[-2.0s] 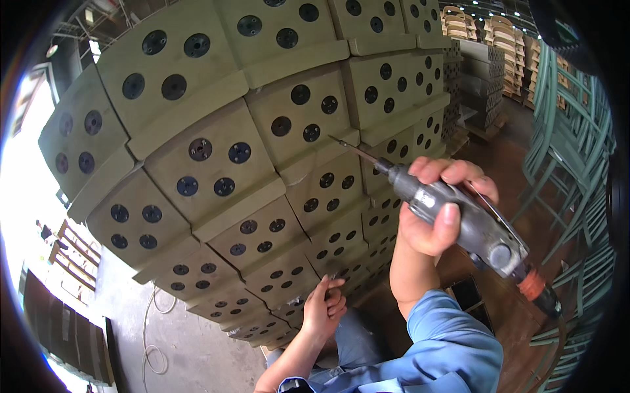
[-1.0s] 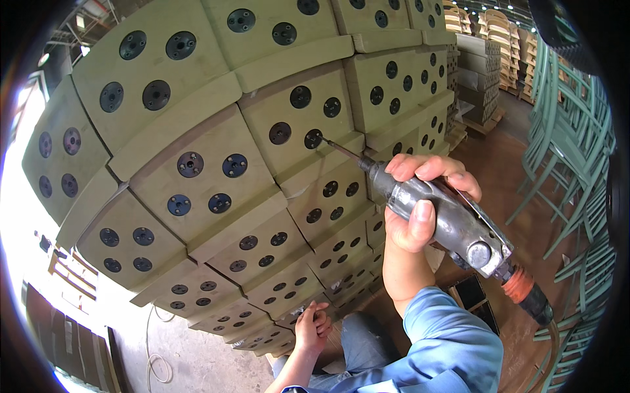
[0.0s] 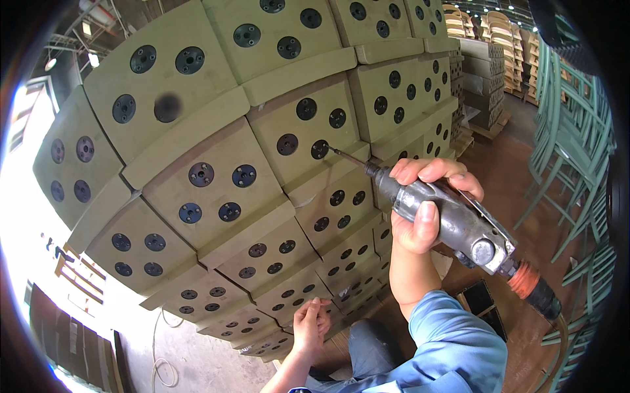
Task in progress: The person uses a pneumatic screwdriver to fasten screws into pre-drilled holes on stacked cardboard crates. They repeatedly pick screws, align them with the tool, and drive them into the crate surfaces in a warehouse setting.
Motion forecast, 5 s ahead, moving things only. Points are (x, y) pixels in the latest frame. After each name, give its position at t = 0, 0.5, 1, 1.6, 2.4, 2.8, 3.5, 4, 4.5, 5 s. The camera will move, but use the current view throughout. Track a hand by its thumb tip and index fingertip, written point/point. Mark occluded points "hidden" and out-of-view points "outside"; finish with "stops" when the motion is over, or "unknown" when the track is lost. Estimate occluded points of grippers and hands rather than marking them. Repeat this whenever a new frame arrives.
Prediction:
grey pneumatic screwdriver with air hose: (453, 218) (452, 220) (454, 216) (454, 217) (454, 215) (454, 214) (457, 209) (459, 206) (452, 211) (443, 208)
left hand: (315, 299)/(328, 303) (328, 242)/(320, 224) (316, 185)/(311, 160) (316, 185)/(312, 159) (316, 187)/(312, 161) (315, 184)/(312, 157) (313, 183)/(313, 155) (306, 190)/(312, 156) (317, 184)/(314, 157) (316, 184)/(315, 157)

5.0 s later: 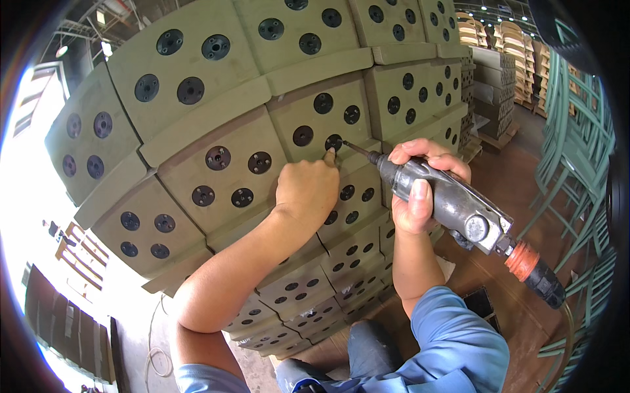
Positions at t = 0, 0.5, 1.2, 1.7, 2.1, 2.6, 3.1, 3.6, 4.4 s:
grey pneumatic screwdriver with air hose: (451, 201) (445, 193) (442, 192) (433, 196) (429, 195) (428, 198) (425, 198) (486, 242) (463, 275)
left hand: (328, 177)/(327, 152) (326, 178)/(328, 151) (328, 180)/(327, 153) (327, 180)/(327, 152) (350, 215)/(347, 201) (338, 295)/(346, 296) (334, 307)/(339, 309) (415, 312)/(431, 310) (467, 299)/(471, 308)
right hand: (415, 182)/(440, 160) (407, 175)/(433, 152) (403, 172)/(428, 150) (390, 175)/(419, 153) (383, 177)/(413, 153) (387, 179)/(417, 153) (377, 178)/(406, 154) (453, 221)/(484, 204) (448, 264)/(466, 249)

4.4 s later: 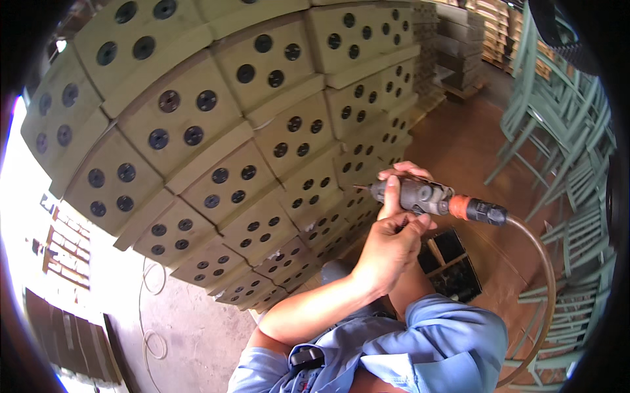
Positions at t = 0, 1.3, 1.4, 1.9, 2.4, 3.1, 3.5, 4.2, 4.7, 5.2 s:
grey pneumatic screwdriver with air hose: (418, 196) (420, 219) (416, 223) (407, 217) (413, 205) (418, 202) (437, 208) (442, 188) (439, 189) (398, 158)
handful of black screws: hidden (300, 237) (299, 235) (299, 229) (294, 238) hidden hidden (304, 160) (310, 151) (298, 115)
left hand: (424, 216)/(430, 227) (290, 227)/(297, 225) (290, 222)/(296, 222) (289, 215)/(298, 211) (290, 220)/(300, 223) (295, 215)/(303, 229) (312, 193)/(315, 210) (287, 129)/(322, 144) (287, 129)/(322, 134) (283, 95)/(306, 97)
right hand: (400, 184)/(417, 169) (400, 231)/(411, 192) (396, 239)/(409, 198) (389, 236)/(398, 193) (407, 221)/(413, 180) (411, 225)/(414, 181) (423, 239)/(431, 196) (443, 218)/(460, 166) (450, 208)/(465, 163) (383, 176)/(417, 131)

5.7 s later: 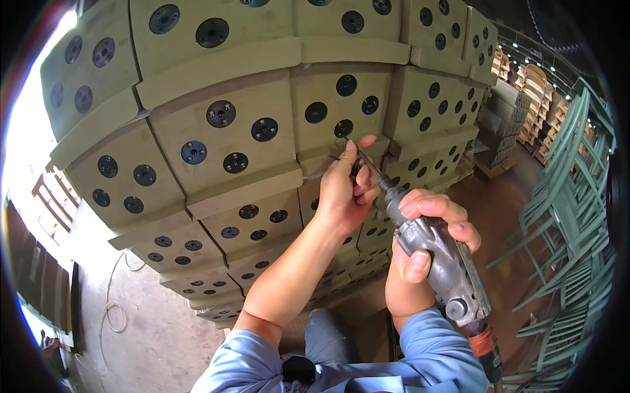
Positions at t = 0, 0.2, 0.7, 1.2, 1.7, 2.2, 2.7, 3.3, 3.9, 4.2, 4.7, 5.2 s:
grey pneumatic screwdriver with air hose: (440, 257) (439, 247) (439, 246) (438, 248) (447, 232) (457, 227) (440, 219) (450, 259) (425, 332) (424, 330) (426, 333) (429, 333)
handful of black screws: (356, 169) (356, 168) (357, 168) (357, 167) (345, 207) (346, 243) (333, 266) (308, 267) (304, 263) (318, 263) (323, 261) (328, 258)
right hand: (404, 259)/(458, 229) (412, 247)/(458, 214) (415, 243)/(457, 210) (416, 249)/(457, 210) (423, 225)/(459, 188) (431, 212)/(461, 176) (407, 196)/(440, 173) (427, 250)/(461, 209) (404, 356)/(426, 307) (400, 351)/(423, 306) (403, 349)/(429, 309) (408, 348)/(435, 310)

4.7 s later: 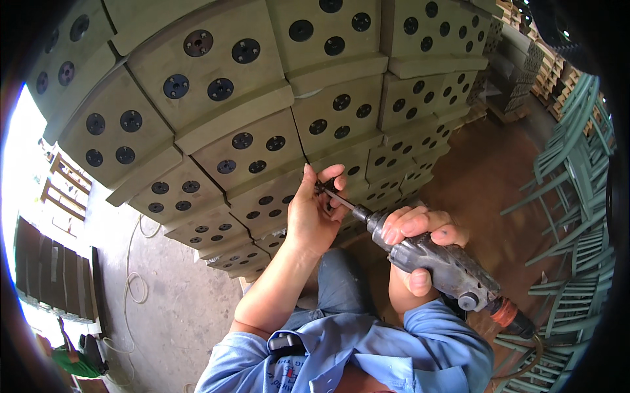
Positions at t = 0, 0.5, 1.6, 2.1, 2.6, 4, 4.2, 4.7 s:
grey pneumatic screwdriver with air hose: (441, 265) (445, 265) (460, 247) (488, 150) (477, 130) (485, 211) (466, 302) (469, 295)
handful of black screws: (326, 189) (331, 184) (347, 178) (325, 191) (325, 199) (307, 218) (312, 210) (341, 206)
left hand: (305, 167)/(338, 169) (309, 162)/(341, 164) (334, 153)/(355, 161) (321, 170)/(332, 173) (322, 182)/(332, 178) (301, 204)/(309, 202) (303, 192)/(309, 193) (330, 180)/(336, 186)
right hand: (415, 285)/(444, 235) (421, 284)/(451, 237) (427, 247)/(484, 205) (465, 134)/(497, 95) (450, 100)/(484, 72) (457, 193)/(486, 146) (447, 322)/(483, 263) (445, 315)/(477, 264)

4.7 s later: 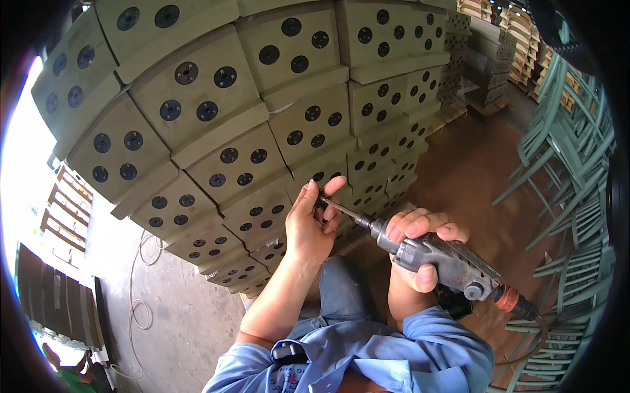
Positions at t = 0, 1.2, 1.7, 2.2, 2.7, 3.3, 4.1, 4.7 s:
grey pneumatic screwdriver with air hose: (445, 261) (454, 216) (461, 110) (436, 87) (428, 75) (416, 73) (473, 196) (460, 182)
handful of black screws: (321, 204) (346, 158) (339, 158) (333, 159) (327, 159) (326, 193) (309, 145) (316, 138)
left hand: (309, 182)/(314, 187) (334, 138)/(345, 142) (333, 55)/(343, 51) (328, 80)/(341, 76) (322, 144)/(334, 142) (324, 179)/(330, 173) (296, 121)/(305, 123) (309, 112)/(322, 114)
right hand: (424, 284)/(447, 231) (433, 235)/(465, 188) (431, 85)/(462, 63) (393, 61)/(429, 38) (383, 53)/(411, 36) (375, 53)/(403, 32) (454, 225)/(480, 157) (435, 197)/(459, 145)

